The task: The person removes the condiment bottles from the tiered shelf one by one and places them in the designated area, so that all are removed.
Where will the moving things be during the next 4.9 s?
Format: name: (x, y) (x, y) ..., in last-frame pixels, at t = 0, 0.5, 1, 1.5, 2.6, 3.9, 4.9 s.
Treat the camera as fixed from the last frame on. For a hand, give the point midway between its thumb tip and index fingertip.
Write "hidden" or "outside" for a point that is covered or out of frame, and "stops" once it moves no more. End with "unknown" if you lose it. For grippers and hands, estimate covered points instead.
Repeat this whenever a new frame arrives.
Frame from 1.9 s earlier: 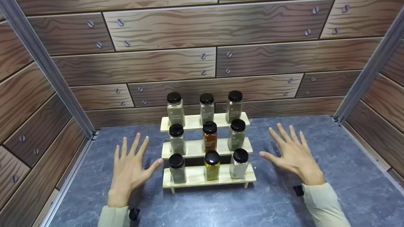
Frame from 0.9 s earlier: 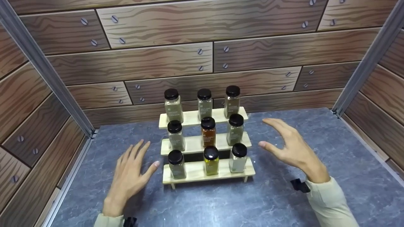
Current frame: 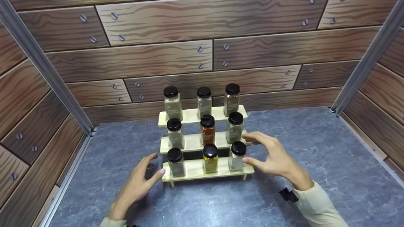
black-capped bottle of white seasoning: (237, 156) (237, 156) (237, 156) (237, 156) (251, 142) (261, 126) (259, 133)
left hand: (168, 163) (173, 166) (174, 169) (174, 171) stops
right hand: (247, 150) (241, 154) (240, 154) (240, 154) (254, 140) (266, 124) (263, 132)

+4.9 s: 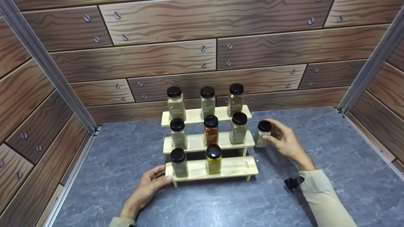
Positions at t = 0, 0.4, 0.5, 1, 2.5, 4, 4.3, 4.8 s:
right hand: (267, 132) (266, 134) (266, 135) (266, 135) (253, 135) (219, 156) stops

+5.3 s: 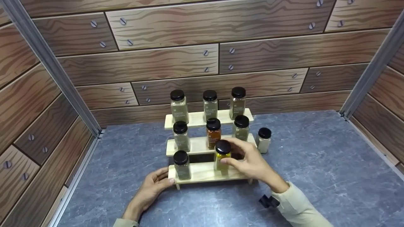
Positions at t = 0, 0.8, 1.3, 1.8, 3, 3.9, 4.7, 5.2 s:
black-capped bottle of yellow seasoning: (222, 156) (238, 147) (253, 141) (269, 132) (285, 128) (281, 135) (278, 140) (278, 140)
right hand: (226, 153) (241, 146) (256, 139) (272, 130) (289, 126) (284, 133) (283, 139) (282, 140)

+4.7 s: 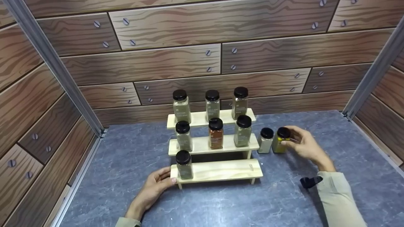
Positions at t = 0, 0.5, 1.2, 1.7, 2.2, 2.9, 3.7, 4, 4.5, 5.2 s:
right hand: (285, 139) (285, 140) (287, 133) (285, 128) (279, 129) (261, 138) (217, 153) (205, 156) (194, 161) (188, 164)

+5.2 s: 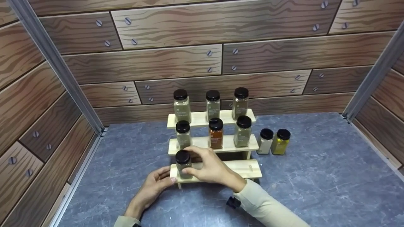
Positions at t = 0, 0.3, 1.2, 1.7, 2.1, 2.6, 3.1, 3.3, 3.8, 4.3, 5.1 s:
black-capped bottle of dark gray seasoning: (184, 165) (184, 165) (195, 162) (210, 159) (228, 156) (245, 153) (259, 149) (265, 147) (283, 137) (297, 130) (305, 127)
right hand: (188, 164) (187, 164) (198, 162) (212, 159) (231, 157) (247, 153) (263, 149) (269, 146) (285, 138) (300, 130) (307, 127)

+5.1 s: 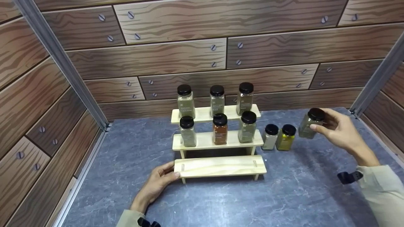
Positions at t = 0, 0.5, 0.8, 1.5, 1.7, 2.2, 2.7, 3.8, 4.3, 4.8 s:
black-capped bottle of dark gray seasoning: (311, 123) (306, 129) (304, 134) (301, 137) (301, 137) (301, 138) (301, 138) (302, 142) stops
right hand: (314, 122) (309, 129) (308, 132) (305, 136) (305, 136) (305, 137) (305, 136) (282, 121) (269, 122) (263, 123)

